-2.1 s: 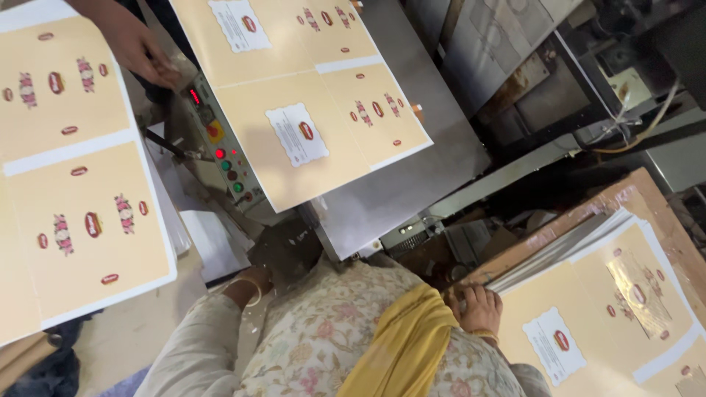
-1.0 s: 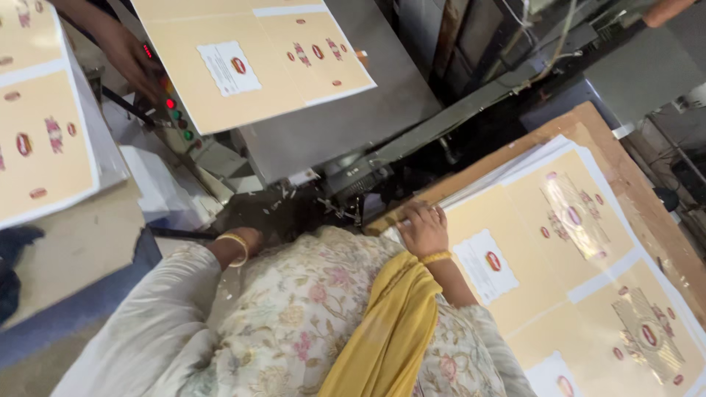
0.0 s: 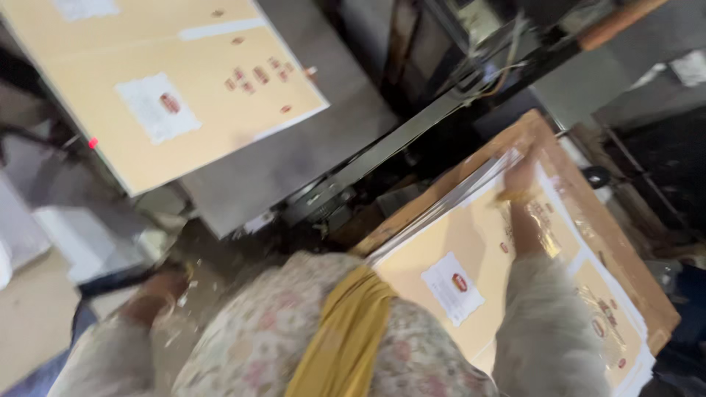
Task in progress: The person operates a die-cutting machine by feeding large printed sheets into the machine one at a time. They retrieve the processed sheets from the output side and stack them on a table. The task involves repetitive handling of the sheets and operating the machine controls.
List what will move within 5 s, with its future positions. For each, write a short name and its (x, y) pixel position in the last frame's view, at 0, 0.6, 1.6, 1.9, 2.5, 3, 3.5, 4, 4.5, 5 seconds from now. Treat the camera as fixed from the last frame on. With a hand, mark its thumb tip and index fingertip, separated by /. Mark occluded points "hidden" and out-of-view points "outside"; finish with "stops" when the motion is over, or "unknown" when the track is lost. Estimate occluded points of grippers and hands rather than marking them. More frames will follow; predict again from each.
large cream printed sheet: (165, 50) (165, 50) (165, 50) (165, 50) (165, 50) (165, 50) (165, 50) (165, 50) outside outside
left hand: (185, 292)/(184, 291) (187, 322)/(187, 323) (205, 320)/(203, 318) (209, 319)/(206, 316) (262, 268)/(258, 285) (290, 254)/(284, 259) (198, 292)/(193, 293) (221, 274)/(217, 279) (208, 317)/(205, 322) (298, 175)/(303, 157)
right hand: (486, 173)/(490, 164) (566, 117)/(576, 98) (370, 299)/(365, 285) (369, 296)/(366, 287) (366, 286)/(367, 279) (366, 280)/(369, 275) (383, 271)/(381, 258) (431, 60)/(452, 24) (424, 23)/(447, 2) (436, 54)/(452, 54)

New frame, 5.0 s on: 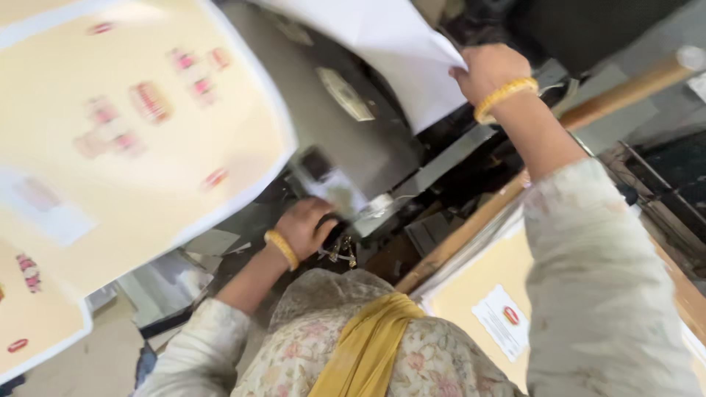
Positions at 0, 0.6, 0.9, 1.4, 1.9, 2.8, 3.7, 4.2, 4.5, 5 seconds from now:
large cream printed sheet: (386, 46) (643, 298) (642, 323) (621, 306) (621, 306) (621, 306) hidden hidden hidden hidden
large cream printed sheet: (121, 138) (121, 138) (121, 138) (121, 138) (121, 138) (371, 7) (649, 311) (630, 317) stops
large cream printed sheet: hidden hidden hidden hidden hidden (44, 89) (44, 89) (211, 34) (297, 5) outside
left hand: (331, 226)/(331, 206) (482, 250)/(482, 248) (470, 282)/(476, 278) (438, 302)/(451, 284) (319, 267)/(321, 262) (320, 231)/(321, 209) (436, 236)/(452, 234) (432, 283)/(441, 252) (392, 253)/(395, 238) (290, 284)/(291, 279)

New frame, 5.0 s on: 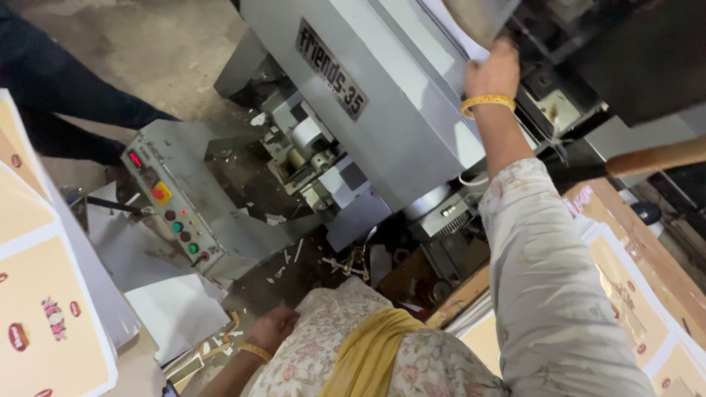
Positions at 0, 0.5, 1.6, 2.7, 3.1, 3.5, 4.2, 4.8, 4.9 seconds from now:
large cream printed sheet: (458, 28) (388, 43) (606, 339) (607, 289) (607, 289) (607, 289) hidden hidden hidden
large cream printed sheet: hidden (66, 193) (66, 193) (447, 34) (391, 25) (415, 66) (639, 343) (625, 358) (625, 358)
left hand: (296, 319)/(298, 314) (321, 270)/(325, 259) (439, 266)/(456, 264) (260, 303)/(262, 296) (271, 295)/(275, 289) (365, 192)/(372, 154) (445, 250)/(459, 251) (422, 289)/(433, 262) (404, 274)/(411, 251)
right hand: (472, 62)/(493, 43) (454, 81)/(462, 73) outside (461, 38)/(474, 32) (419, 63)/(433, 50) (527, 149)/(512, 130) outside (554, 356)/(563, 345) (530, 301)/(537, 282)

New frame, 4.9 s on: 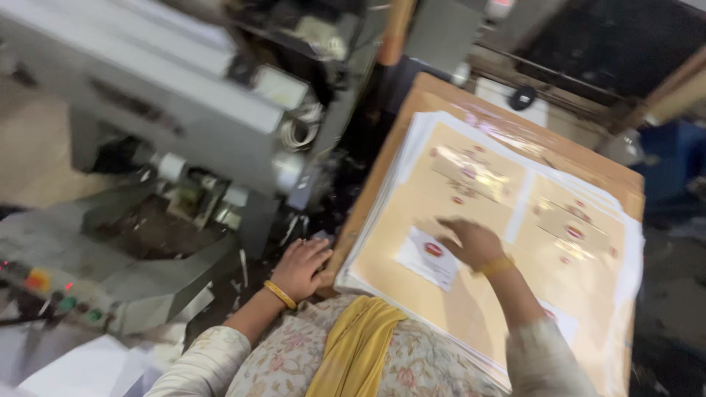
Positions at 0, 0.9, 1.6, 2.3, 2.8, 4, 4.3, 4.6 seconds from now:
large cream printed sheet: hidden (199, 46) (376, 153) (451, 225) (493, 257) (493, 257) (493, 257) hidden
large cream printed sheet: hidden outside outside outside hidden (218, 106) (396, 176) (495, 214)
left hand: (328, 275)/(326, 252) (212, 345)/(212, 338) (234, 180)/(233, 155) (318, 233)/(333, 225) (266, 267)/(280, 253) (204, 258)/(202, 231) (239, 174)/(232, 146) (328, 213)/(338, 208)
right hand: (440, 241)/(441, 223) (239, 78)/(249, 61) (567, 253)/(531, 222) (511, 377)/(517, 341) (449, 263)/(447, 240) (281, 95)/(269, 87) (539, 268)/(505, 229) (587, 386)/(575, 352)

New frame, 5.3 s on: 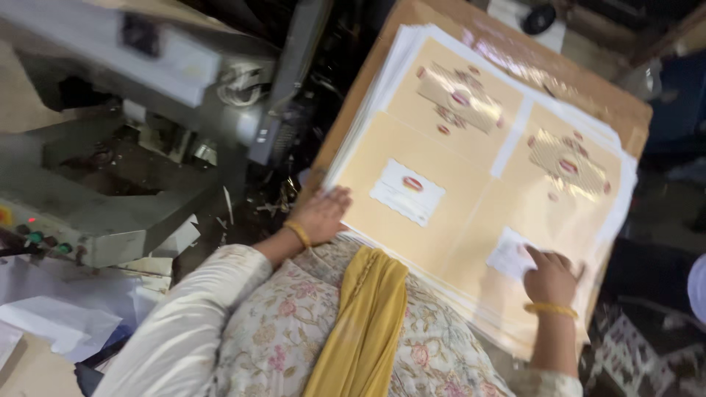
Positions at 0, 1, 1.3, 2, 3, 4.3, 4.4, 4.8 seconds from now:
large cream printed sheet: hidden outside outside (466, 95) (471, 171) stops
large cream printed sheet: hidden outside outside outside hidden outside (161, 6) (451, 48)
left hand: (349, 230)/(350, 197) (241, 299)/(242, 290) (211, 244)/(211, 231) (302, 131)/(304, 128) (294, 202)/(295, 182) (171, 169)/(154, 136) (154, 121)/(120, 78) (280, 108)/(288, 103)
right hand: (532, 270)/(526, 246) outside outside (611, 241)/(604, 213) (431, 161)/(417, 143) outside (313, 9)/outside (576, 253)/(566, 221)

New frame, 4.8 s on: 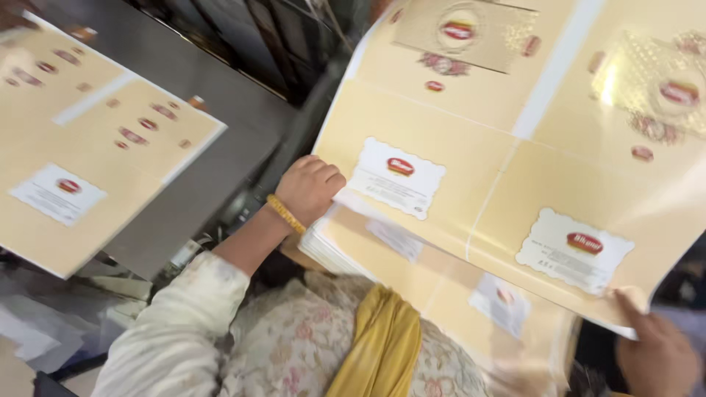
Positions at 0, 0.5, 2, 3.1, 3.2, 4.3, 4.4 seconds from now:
large cream printed sheet: (513, 143) (508, 196) (509, 143) hidden hidden hidden hidden
large cream printed sheet: (83, 138) (83, 138) (195, 27) (495, 179) (494, 180) (459, 134) (459, 134)
large cream printed sheet: hidden hidden (185, 81) (185, 81) (185, 81) outside (122, 1)
left hand: (332, 190)/(339, 184) (359, 214)/(360, 212) (241, 324)/(244, 312) (358, 201)/(371, 188) (356, 208)/(368, 190) (219, 350)/(217, 341) (223, 352)/(221, 347)
right hand: (626, 322)/(614, 291) (565, 323)/(560, 299) (273, 40)/(281, 26) (554, 311)/(552, 287) (546, 314)/(550, 287) (246, 28)/(243, 1) (242, 31)/(254, 10)

